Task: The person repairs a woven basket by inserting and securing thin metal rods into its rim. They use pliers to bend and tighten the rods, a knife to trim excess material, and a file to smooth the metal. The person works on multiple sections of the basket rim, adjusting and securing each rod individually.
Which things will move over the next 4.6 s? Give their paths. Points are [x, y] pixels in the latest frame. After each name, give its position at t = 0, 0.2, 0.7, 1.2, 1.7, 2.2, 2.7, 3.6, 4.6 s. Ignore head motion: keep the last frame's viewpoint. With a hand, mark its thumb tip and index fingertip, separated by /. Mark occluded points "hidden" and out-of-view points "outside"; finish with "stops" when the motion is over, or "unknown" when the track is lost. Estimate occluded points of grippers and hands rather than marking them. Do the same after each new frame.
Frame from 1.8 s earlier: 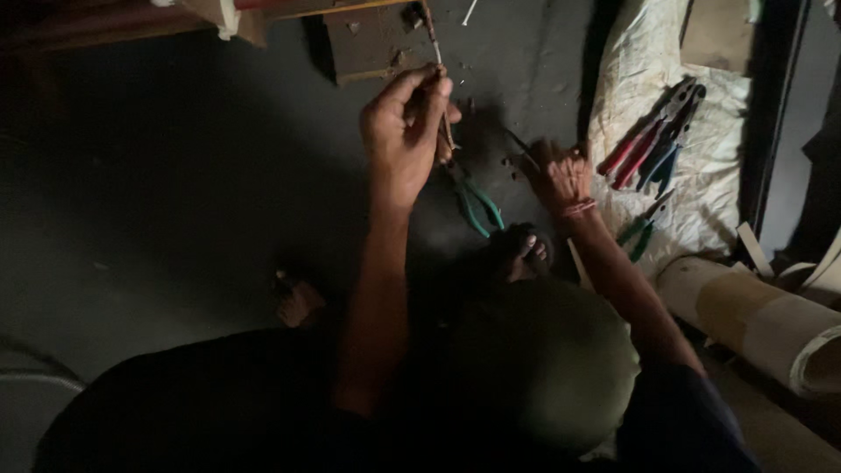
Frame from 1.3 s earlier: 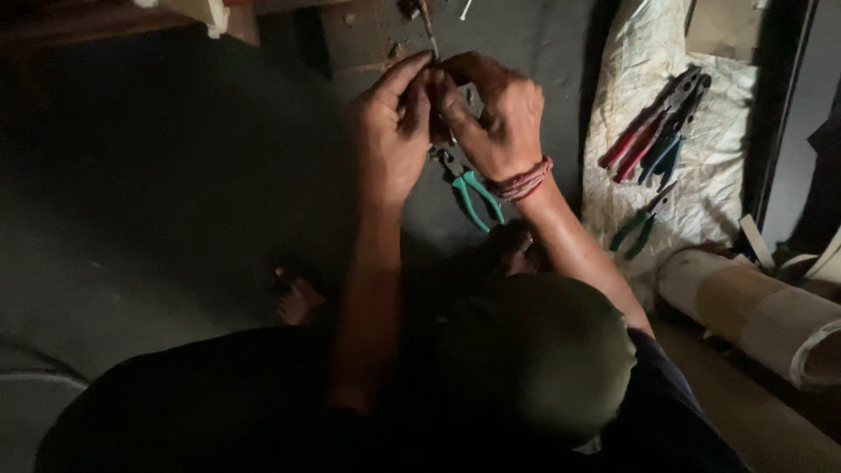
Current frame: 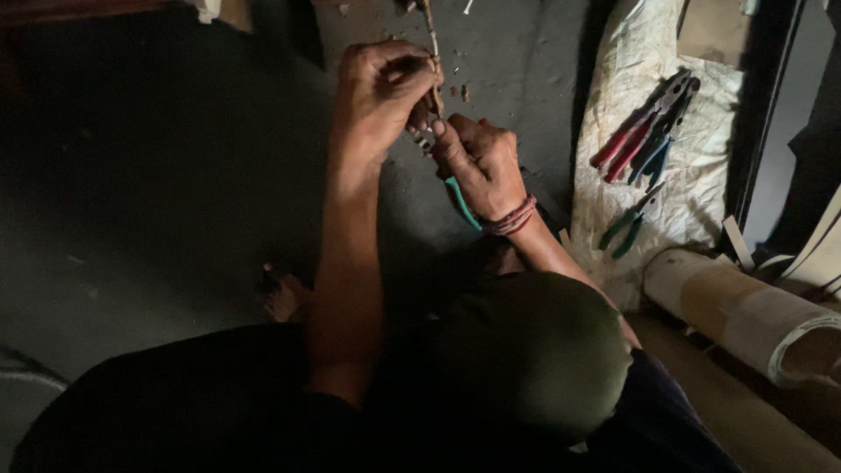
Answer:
left hand: [433, 65]/[434, 82] [436, 66]/[433, 83] [428, 67]/[438, 79] [436, 67]/[439, 77] [417, 82]/[440, 87] [421, 80]/[435, 77] [425, 70]/[433, 82] [430, 58]/[442, 52] [434, 92]/[466, 50]
right hand: [437, 127]/[441, 152] [436, 128]/[445, 150] [443, 121]/[445, 148] [445, 118]/[455, 145] [441, 122]/[439, 142] [442, 124]/[441, 157] [439, 128]/[439, 152] [452, 114]/[446, 146] [463, 121]/[446, 152]

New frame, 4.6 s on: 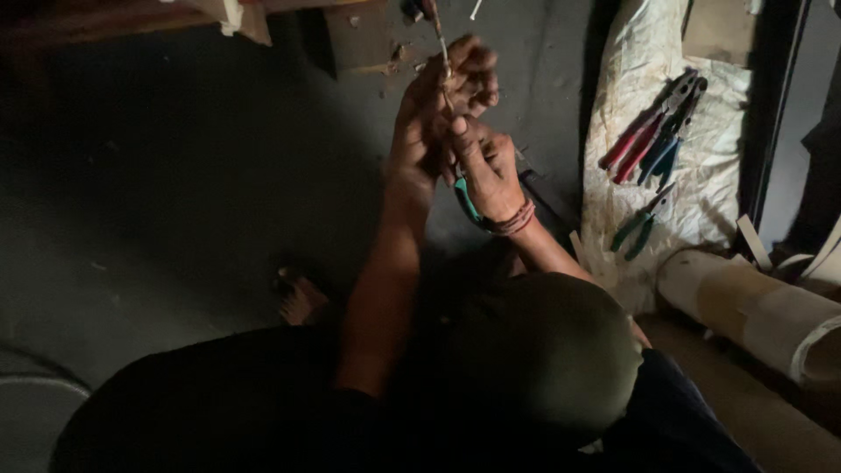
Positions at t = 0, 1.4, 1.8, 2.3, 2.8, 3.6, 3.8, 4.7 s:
thin twisted metal wire: [447, 81] [442, 80] [449, 81] [451, 84] [457, 58] [455, 64] [476, 53] [485, 37]
left hand: [436, 101]/[467, 59] [420, 72]/[436, 81] [419, 67]/[412, 55] outside/[444, 5] outside/[441, 17] [427, 29]/[449, 3] [441, 31]/[445, 6] [475, 43]/[461, 20]
right hand: [465, 129]/[450, 159] [455, 123]/[449, 159] [462, 126]/[453, 162] [456, 131]/[447, 157] [464, 95]/[465, 119] [467, 111]/[470, 129] [522, 71]/[496, 104] [564, 0]/[525, 25]

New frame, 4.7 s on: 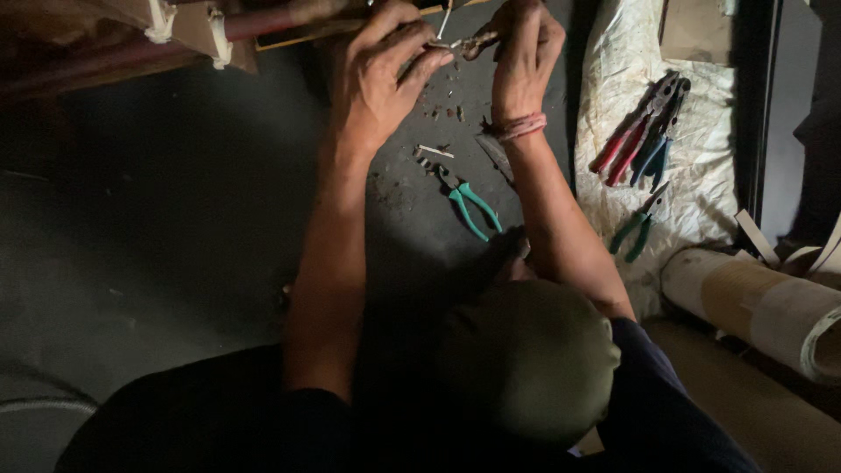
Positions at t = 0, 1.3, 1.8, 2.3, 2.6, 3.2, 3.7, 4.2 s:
thin twisted metal wire: [460, 46] [450, 20] [450, 21] [449, 22] [449, 23] [444, 17] [454, 33] [448, 16]
left hand: [449, 54]/[433, 33] [435, 45]/[431, 15] [411, 20]/outside outside [422, 50]/[426, 5] [425, 46]/[419, 14] [427, 47]/[420, 18] [432, 46]/[422, 8]
right hand: [534, 2]/[500, 30] outside unknown

